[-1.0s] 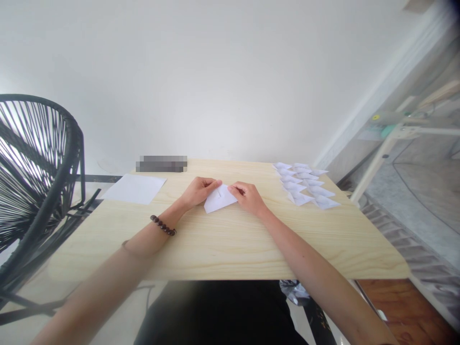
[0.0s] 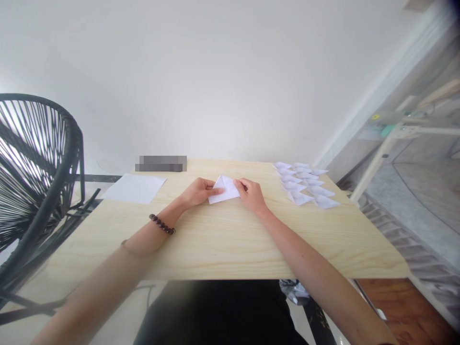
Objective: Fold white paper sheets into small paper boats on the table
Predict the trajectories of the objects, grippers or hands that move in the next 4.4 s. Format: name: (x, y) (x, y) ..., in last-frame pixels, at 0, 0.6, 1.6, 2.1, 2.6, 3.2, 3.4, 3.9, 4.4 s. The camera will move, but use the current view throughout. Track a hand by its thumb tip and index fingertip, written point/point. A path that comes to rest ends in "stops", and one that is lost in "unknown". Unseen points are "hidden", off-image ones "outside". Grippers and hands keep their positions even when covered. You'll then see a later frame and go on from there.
left hand: (223, 191)/(224, 194) (222, 189)/(223, 198) (222, 186)/(221, 187) (221, 188)/(220, 185) (218, 184)/(216, 170) (216, 190)/(219, 185) (216, 191)/(218, 184) (216, 191)/(218, 186) (216, 191)/(217, 190)
right hand: (237, 181)/(240, 193) (238, 180)/(242, 191) (229, 190)/(232, 196) (230, 189)/(230, 188) (234, 186)/(231, 181) (232, 190)/(229, 185) (228, 194)/(229, 185) (228, 193)/(228, 184) (229, 193)/(224, 187)

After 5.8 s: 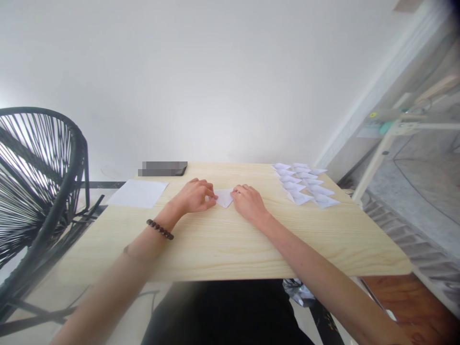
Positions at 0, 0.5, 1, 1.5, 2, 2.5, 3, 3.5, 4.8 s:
left hand: (215, 200)/(216, 201) (215, 195)/(211, 194) (217, 193)/(215, 193) (223, 193)/(220, 188) (224, 193)/(222, 185) (218, 194)/(221, 179) (219, 192)/(221, 181) (222, 195)/(223, 187) (219, 193)/(219, 193)
right hand: (236, 196)/(233, 198) (231, 196)/(229, 195) (233, 199)/(231, 197) (230, 197)/(229, 188) (228, 193)/(228, 195) (233, 191)/(234, 194) (231, 192)/(234, 196) (229, 196)/(227, 192) (233, 190)/(234, 194)

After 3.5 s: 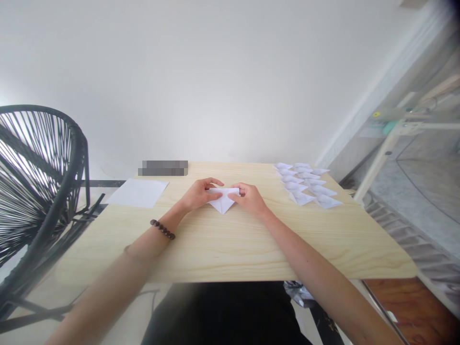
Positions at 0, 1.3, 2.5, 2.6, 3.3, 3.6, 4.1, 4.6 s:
left hand: (223, 195)/(224, 187) (220, 193)/(220, 193) (219, 200)/(222, 204) (218, 201)/(224, 204) (218, 196)/(226, 195) (218, 191)/(226, 194) (223, 197)/(223, 200) (219, 194)/(220, 197)
right hand: (230, 196)/(228, 191) (235, 190)/(235, 194) (233, 194)/(235, 201) (234, 194)/(235, 201) (232, 191)/(237, 202) (231, 192)/(239, 203) (235, 198)/(238, 208) (237, 195)/(235, 204)

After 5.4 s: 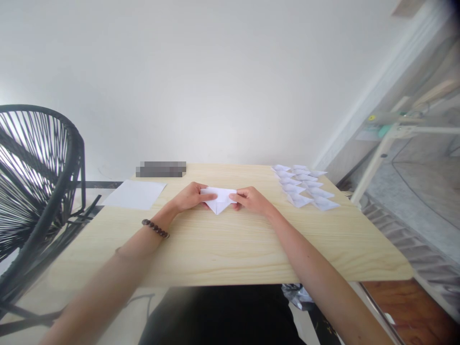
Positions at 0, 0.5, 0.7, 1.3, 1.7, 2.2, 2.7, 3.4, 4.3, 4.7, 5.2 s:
folded white paper: (218, 199) (220, 199) (219, 196) (224, 192) stops
right hand: (232, 197)/(235, 207) (233, 194)/(236, 205) (233, 193)/(233, 201) (237, 194)/(233, 195) (233, 200)/(232, 199) (233, 193)/(228, 192) (230, 196)/(229, 200) (230, 196)/(228, 195) (229, 199)/(227, 199) (229, 199)/(226, 200) (230, 199)/(225, 193)

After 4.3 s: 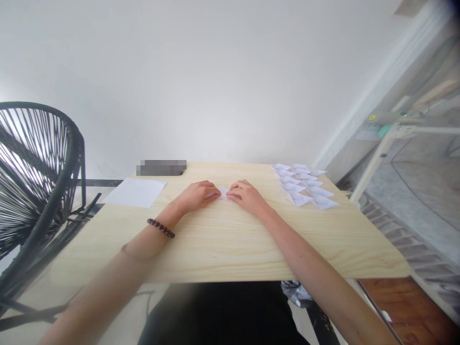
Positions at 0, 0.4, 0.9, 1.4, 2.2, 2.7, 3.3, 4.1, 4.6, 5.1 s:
left hand: (218, 196)/(221, 197) (219, 197)/(221, 198) (219, 197)/(223, 193) (218, 197)/(223, 196) (219, 199)/(223, 195) (220, 195)/(222, 194) (219, 194)/(222, 194) (211, 190)/(212, 187) (222, 195)/(224, 193) (221, 193)/(223, 194)
right hand: (229, 197)/(227, 197) (230, 197)/(227, 198) (230, 198)/(226, 191) (231, 195)/(226, 194) (229, 198)/(226, 195) (227, 197)/(224, 195) (227, 194)/(224, 196) (238, 190)/(235, 190) (230, 193)/(227, 194) (235, 194)/(236, 198)

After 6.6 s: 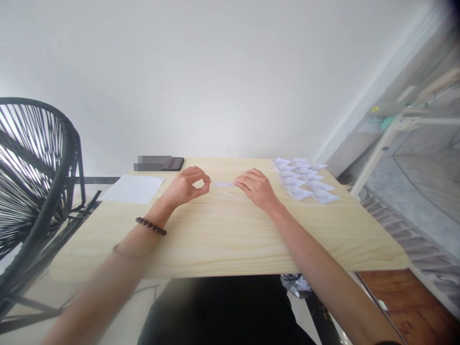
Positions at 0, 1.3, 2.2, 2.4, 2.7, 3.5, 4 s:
left hand: (208, 185)/(209, 186) (213, 187)/(215, 188) (218, 190)/(218, 188) (217, 190)/(216, 187) (217, 192)/(220, 188) (217, 190)/(215, 185) (220, 192)/(217, 189)
right hand: (237, 184)/(235, 185) (228, 194)/(227, 194) (232, 192)/(231, 191) (234, 189)/(233, 191) (233, 189)/(232, 192) (235, 185)/(230, 183) (231, 188)/(230, 187)

